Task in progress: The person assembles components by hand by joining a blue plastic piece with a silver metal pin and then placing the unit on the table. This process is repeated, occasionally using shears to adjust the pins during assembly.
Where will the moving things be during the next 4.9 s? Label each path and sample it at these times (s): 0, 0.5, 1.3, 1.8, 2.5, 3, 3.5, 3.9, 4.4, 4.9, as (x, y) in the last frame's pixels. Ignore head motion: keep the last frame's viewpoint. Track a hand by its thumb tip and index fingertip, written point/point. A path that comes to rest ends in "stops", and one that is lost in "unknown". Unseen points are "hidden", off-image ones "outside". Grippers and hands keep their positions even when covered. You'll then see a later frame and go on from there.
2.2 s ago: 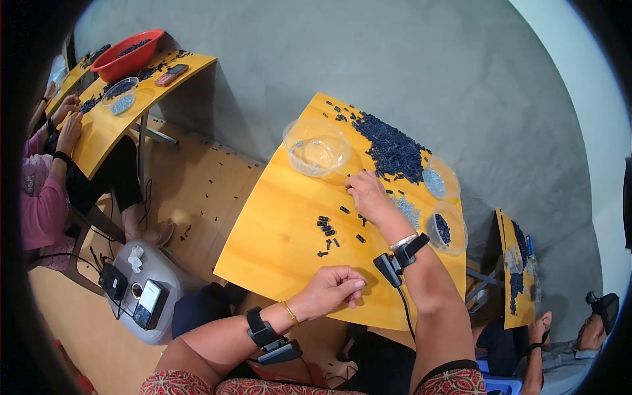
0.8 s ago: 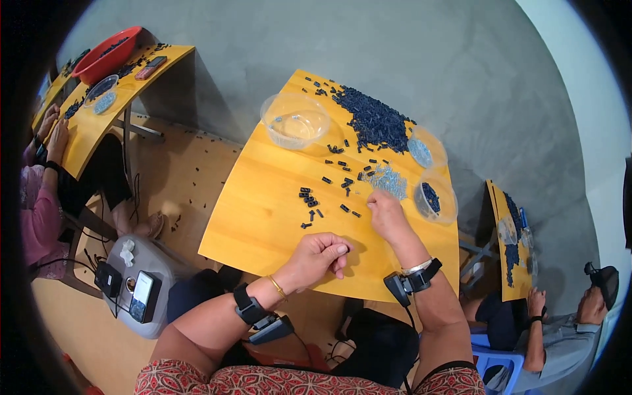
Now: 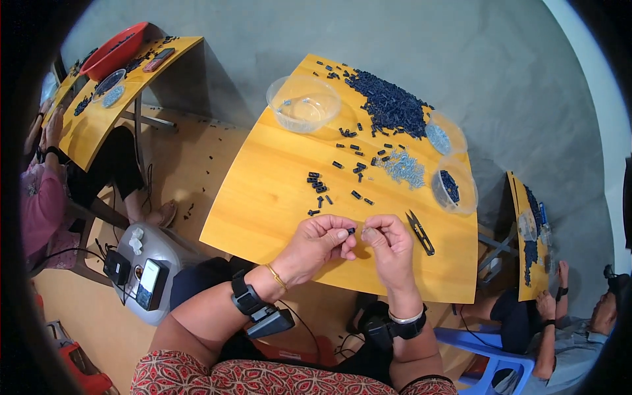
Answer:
dark blue plastic sleeve: (368, 201) (368, 201) (368, 201) (368, 201) (367, 201) (369, 224) (362, 236) (359, 236) (358, 243) (354, 240)
right hand: (366, 232)/(367, 228) (360, 235)/(362, 232) (366, 236)/(368, 232) (358, 244)/(357, 234) (375, 210)/(375, 203) (371, 227)/(372, 224) (367, 240)/(366, 235) (364, 240)/(365, 237) (359, 246)/(361, 246) (358, 241)/(355, 239)

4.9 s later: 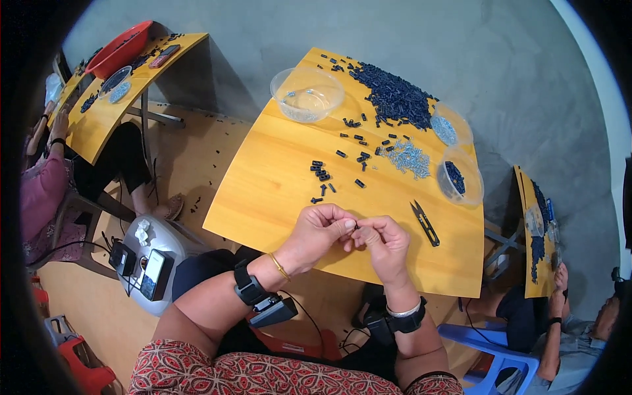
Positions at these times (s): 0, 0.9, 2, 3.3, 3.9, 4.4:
small dark blue plastic piece: (355, 227) (357, 224) (368, 241) hidden (379, 278) (387, 346)
dark blue plastic sleeve: (357, 228) (363, 228) (371, 242) hidden (384, 289) (396, 366)
left hand: (353, 225)/(356, 227) (353, 229)/(362, 224) (362, 246)/(364, 243) (359, 247)/(357, 250) (371, 279)/(373, 282) (376, 353)/(380, 349)
right hand: (362, 230)/(359, 227) (367, 236)/(366, 233) (388, 236)/(385, 230) (373, 218)/(371, 221) (382, 300)/(392, 290) (399, 348)/(405, 343)

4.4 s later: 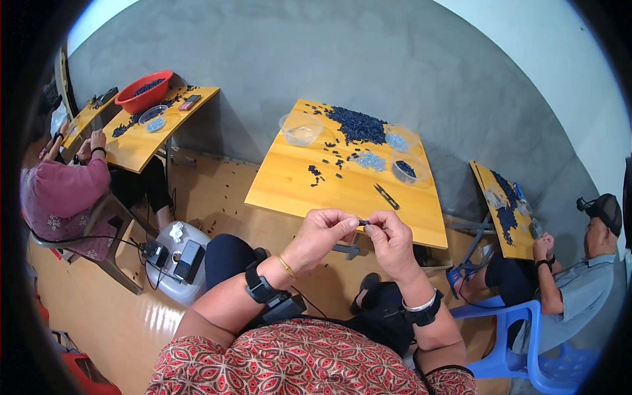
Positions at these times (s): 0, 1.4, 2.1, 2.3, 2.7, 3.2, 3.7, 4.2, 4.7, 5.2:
small dark blue plastic piece: (360, 223) (401, 159) hidden hidden hidden hidden hidden hidden hidden hidden
dark blue plastic sleeve: (365, 223) (402, 160) hidden hidden hidden hidden hidden hidden hidden hidden
small dark blue plastic piece: hidden hidden (337, 156) (343, 155) (337, 196) (339, 199) (336, 195) stops
silver metal pin: hidden hidden hidden hidden hidden (350, 173) (347, 179) (343, 185) (337, 188) (336, 187)
left hand: (353, 222)/(357, 226) (346, 212)/(345, 219) (337, 202)/(344, 209) (336, 201)/(343, 207) (331, 195)/(337, 200) (334, 198)/(338, 201) (332, 195)/(337, 195) stops
right hand: (368, 227)/(371, 222) (403, 164)/(404, 160) (338, 158)/(339, 157) (344, 159)/(345, 158) (339, 197)/(338, 193) (354, 173)/(353, 171) (347, 182)/(347, 179) (344, 188)/(343, 184) (341, 190)/(340, 187) (342, 192)/(337, 188)

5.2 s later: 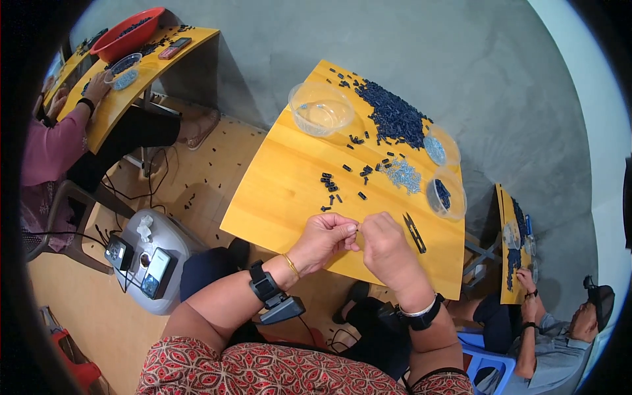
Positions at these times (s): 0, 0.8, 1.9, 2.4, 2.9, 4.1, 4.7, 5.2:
small dark blue plastic piece: (357, 228) (355, 222) (356, 234) (355, 226) (356, 226) (358, 229) (365, 246) (359, 244)
dark blue plastic sleeve: (350, 146) (350, 146) (348, 146) (369, 204) (364, 227) (363, 231) (373, 255) (365, 250)
left hand: (350, 226)/(355, 227) (347, 221)/(352, 225) (348, 233)/(354, 235) (347, 226)/(354, 227) (348, 225)/(356, 224) (351, 228)/(356, 229) (363, 252)/(369, 249) (359, 251)/(362, 247)
right hand: (369, 236)/(363, 231) (368, 242)/(364, 224) (348, 151)/(351, 150) (374, 207)/(373, 202) (368, 229)/(368, 224) (367, 235)/(365, 229) (372, 255)/(372, 252) (362, 253)/(363, 251)

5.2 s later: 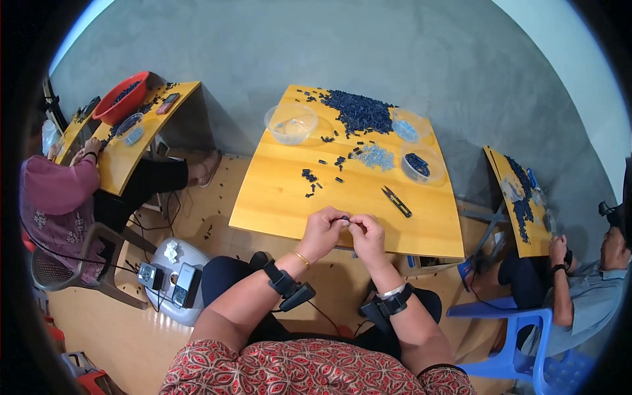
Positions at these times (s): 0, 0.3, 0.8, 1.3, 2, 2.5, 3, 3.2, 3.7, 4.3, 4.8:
small dark blue plastic piece: (344, 218) (348, 224) hidden hidden (338, 207) (374, 262) (365, 283) (362, 280) (353, 256) (362, 236) (349, 232)
dark blue plastic sleeve: (347, 219) (351, 225) hidden hidden hidden (380, 262) (372, 284) (369, 280) (360, 256) (365, 237) (354, 230)
left hand: (344, 223)/(346, 220) (344, 230)/(345, 227) (338, 228)/(340, 229) (339, 228)/(338, 231) (342, 214)/(340, 220) (364, 259)/(370, 266) (355, 285)/(364, 280) (351, 285)/(359, 278) (340, 259)/(346, 259) (354, 236)/(359, 240) (338, 234)/(345, 240)
right hand: (350, 227)/(350, 225) (357, 226)/(355, 224) (349, 201)/(345, 195) (346, 208)/(344, 211) (362, 220)/(361, 213) (387, 267)/(389, 264) (385, 286)/(386, 283) (375, 281)/(376, 276) (370, 263)/(368, 253) (368, 237)/(367, 232) (394, 211)/(400, 203)

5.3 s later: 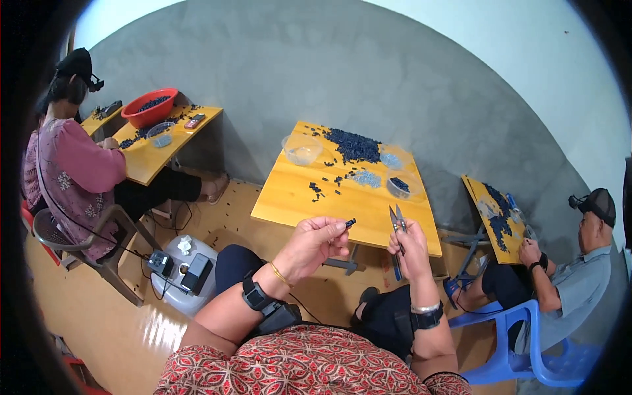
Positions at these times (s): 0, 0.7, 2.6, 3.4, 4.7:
small dark blue plastic piece: (348, 224) (360, 234) (363, 235) (361, 220) (337, 217)
dark blue plastic sleeve: (353, 221) (365, 232) (367, 234) (366, 219) (340, 215)
black thread shears: (400, 227) (379, 245) (378, 249) (375, 240) (380, 220)
left hand: (338, 226)/(344, 230) (350, 235)/(357, 235) (358, 240)/(363, 236) (355, 227)/(358, 219) (333, 220)/(337, 221)
right hand: (392, 236)/(395, 229) (373, 257)/(375, 225) (380, 264)/(376, 235) (373, 250)/(375, 218) (375, 226)/(376, 209)

